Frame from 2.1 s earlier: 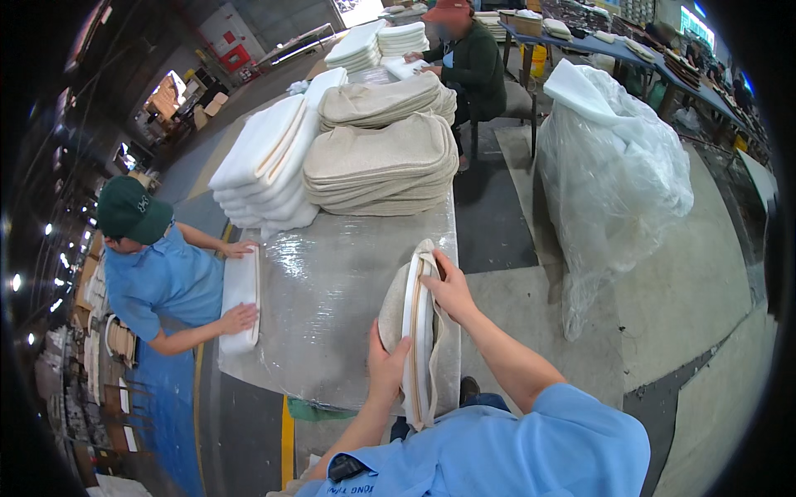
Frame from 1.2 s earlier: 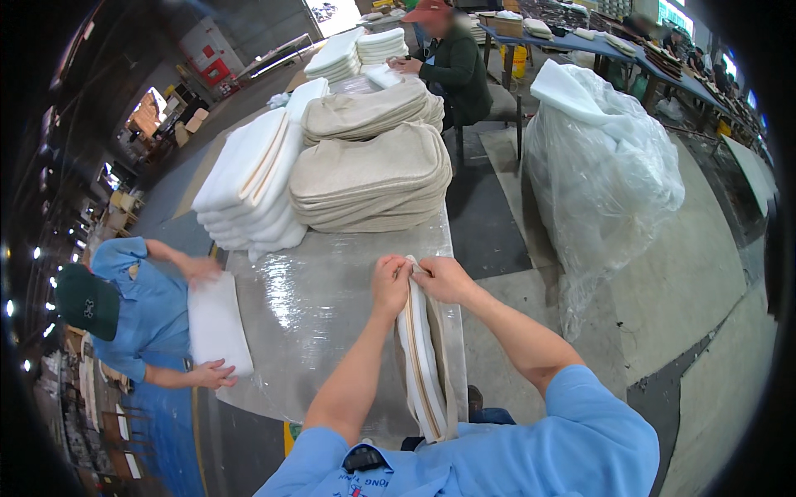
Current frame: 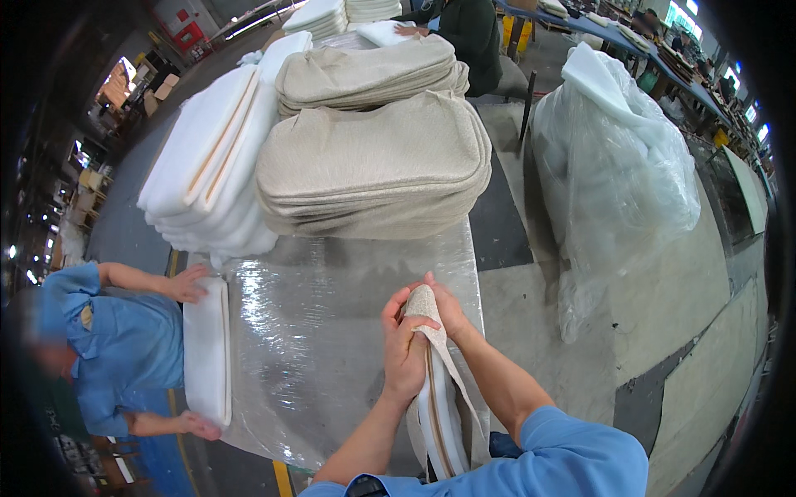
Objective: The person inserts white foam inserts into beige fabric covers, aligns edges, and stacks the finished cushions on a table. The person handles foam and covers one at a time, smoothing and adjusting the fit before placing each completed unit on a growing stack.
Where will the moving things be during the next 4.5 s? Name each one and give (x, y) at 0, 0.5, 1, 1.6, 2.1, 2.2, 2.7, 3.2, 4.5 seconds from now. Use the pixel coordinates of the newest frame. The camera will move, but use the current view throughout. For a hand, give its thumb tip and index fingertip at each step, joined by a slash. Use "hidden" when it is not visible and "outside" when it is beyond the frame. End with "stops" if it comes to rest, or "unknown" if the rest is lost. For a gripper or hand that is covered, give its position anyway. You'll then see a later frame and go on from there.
beige fabric cushion cover with white foam insert: (437, 379) (432, 373) (426, 375) (418, 378) (427, 372) (426, 370) (426, 372) stops
left hand: (426, 328)/(438, 329) (414, 336)/(428, 331) (412, 348)/(423, 341) (406, 349)/(413, 347) (411, 341)/(420, 336) (410, 341)/(419, 336) (407, 339)/(417, 335) (407, 346)/(415, 342) (408, 338)/(420, 334)
right hand: (427, 271)/(404, 294) (435, 262)/(402, 284) (423, 279)/(392, 299) (390, 310)/(388, 308) (420, 288)/(394, 301) (411, 297)/(395, 300) (416, 270)/(392, 296) (409, 286)/(390, 304) (404, 305)/(395, 296)

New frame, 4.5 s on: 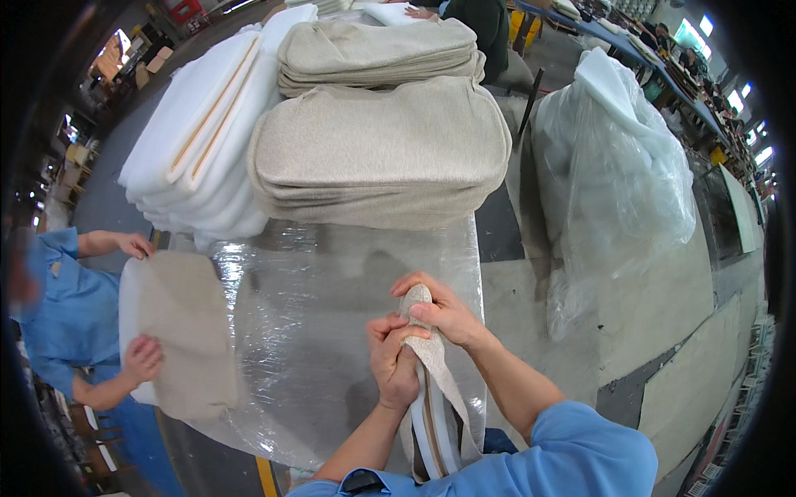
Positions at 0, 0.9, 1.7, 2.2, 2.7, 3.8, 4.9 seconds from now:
beige fabric cushion cover with white foam insert: (433, 383) (435, 384) (429, 389) (426, 387) (434, 372) (378, 441) (385, 420)
left hand: (414, 341)/(426, 336) (422, 336)/(430, 331) (403, 309)/(405, 291) (390, 315)/(393, 312) (377, 465)/(386, 450) (253, 375)/(278, 361) (306, 369)/(308, 358)
right hand: (411, 304)/(398, 292) (412, 305)/(400, 286) (420, 335)/(417, 297) (423, 303)/(411, 296) (420, 248)/(415, 245) (455, 468)/(453, 454) (319, 348)/(315, 348)

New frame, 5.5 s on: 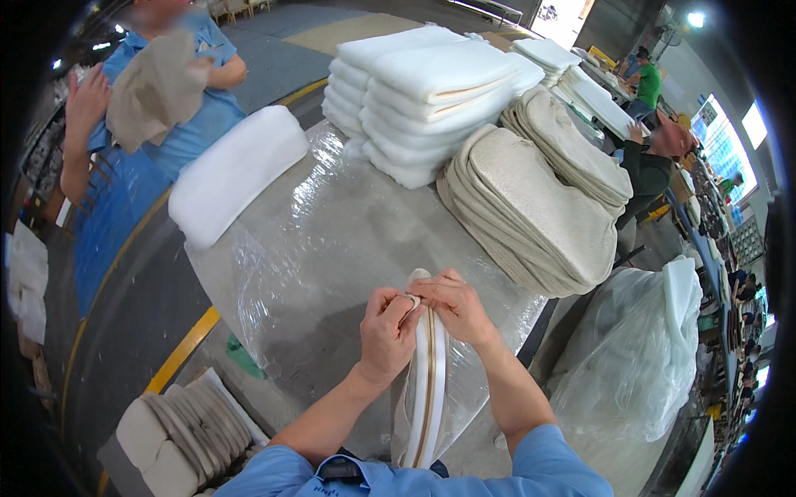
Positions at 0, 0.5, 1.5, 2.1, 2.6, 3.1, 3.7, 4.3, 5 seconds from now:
beige fabric cushion cover with white foam insert: (423, 373) (417, 369) (420, 364) (417, 353) (421, 353) (425, 350) (421, 342) (432, 344) (407, 365)
left hand: (419, 308)/(411, 308) (444, 251)/(457, 277) (413, 248)/(436, 243) (425, 228)/(427, 223) (393, 255)/(412, 252) (421, 297)/(411, 272) (414, 306)/(412, 296) (416, 301)/(416, 305) (419, 261)/(424, 282)
right hand: (429, 302)/(417, 293) (425, 310)/(419, 306) (478, 261)/(461, 249) (447, 235)/(430, 213) (449, 264)/(435, 233) (425, 294)/(425, 282) (420, 302)/(424, 300) (430, 310)/(430, 305) (403, 305)/(402, 296)

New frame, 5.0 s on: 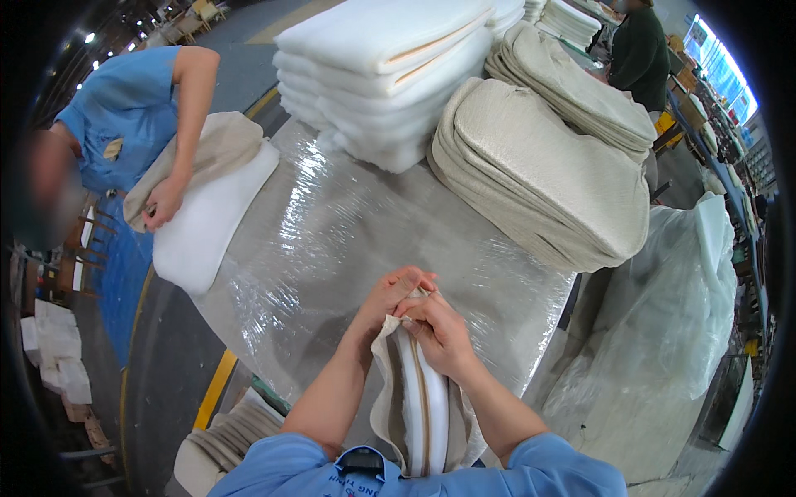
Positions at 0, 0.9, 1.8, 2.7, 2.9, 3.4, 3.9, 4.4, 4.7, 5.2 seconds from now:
beige fabric cushion cover with white foam insert: (420, 391) (432, 402) (437, 430) (441, 452) (438, 461) (433, 463) (442, 462) (439, 460) (441, 458) (448, 469)
left hand: (416, 269)/(428, 289) (344, 367)/(346, 356) (301, 404)/(341, 403) (401, 441)/(397, 406) (415, 442)/(406, 411) (443, 412)/(438, 406) (441, 404)/(432, 403) (426, 415)/(413, 410) (419, 414)/(411, 408) (403, 490)/(409, 469)
right hand: (407, 323)/(403, 315) (521, 408)/(508, 408) (575, 388)/(541, 392) (488, 435)/(487, 407) (459, 432)/(461, 411) (452, 424)/(459, 413) (450, 403)/(452, 403) (446, 411)/(456, 405) (445, 411)/(455, 396) (499, 469)/(505, 459)

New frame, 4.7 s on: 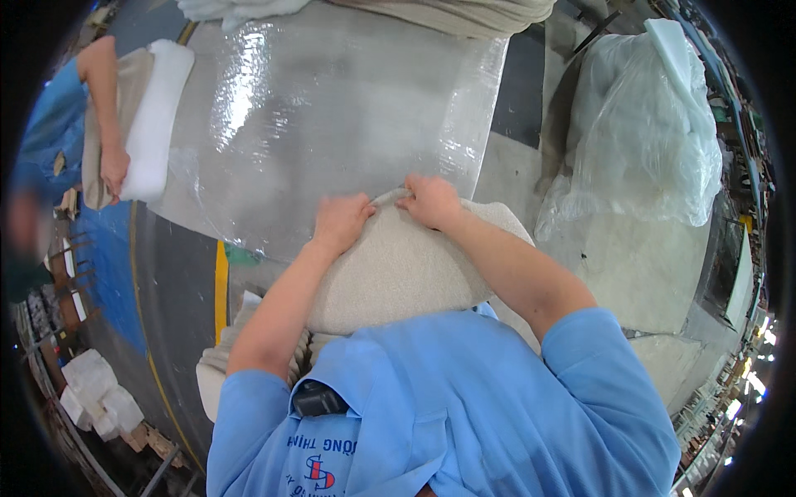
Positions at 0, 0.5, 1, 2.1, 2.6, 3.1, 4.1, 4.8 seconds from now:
beige fabric cushion cover with white foam insert: (414, 263) (404, 246) (406, 235) (418, 262) (412, 262) (413, 256) (402, 231) (383, 172)
left hand: (371, 210)/(363, 210) (363, 290)/(358, 255) (377, 271)/(367, 236) (328, 257)/(322, 264) (323, 242)/(306, 243) (403, 275)/(403, 246) (262, 229)/(291, 212) (256, 206)/(272, 193)
right hand: (400, 204)/(408, 188) (467, 237)/(472, 227) (434, 262)/(429, 226) (467, 229)/(493, 226) (468, 208)/(488, 203) (438, 272)/(428, 240) (534, 172)/(503, 192) (508, 141)/(491, 141)

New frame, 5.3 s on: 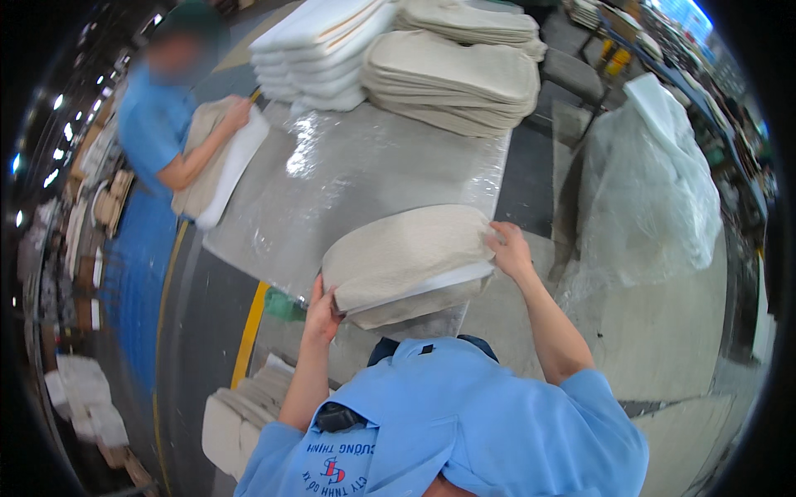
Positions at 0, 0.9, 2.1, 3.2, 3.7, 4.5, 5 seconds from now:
beige fabric cushion cover with white foam insert: (408, 263) (409, 266) (405, 298) (395, 308) (391, 307) (403, 283) (407, 260)
left hand: (333, 281)/(329, 271) (372, 305)/(351, 277) (324, 282)/(324, 275) (356, 288)/(338, 306) (355, 288)/(339, 307) (342, 262)/(329, 269) (394, 288)/(398, 257)
right hand: (483, 234)/(487, 217) (420, 309)/(413, 298) (498, 285)/(494, 283) (464, 289)/(483, 298) (469, 292)/(487, 304) (469, 260)/(490, 258) (409, 302)/(406, 269)

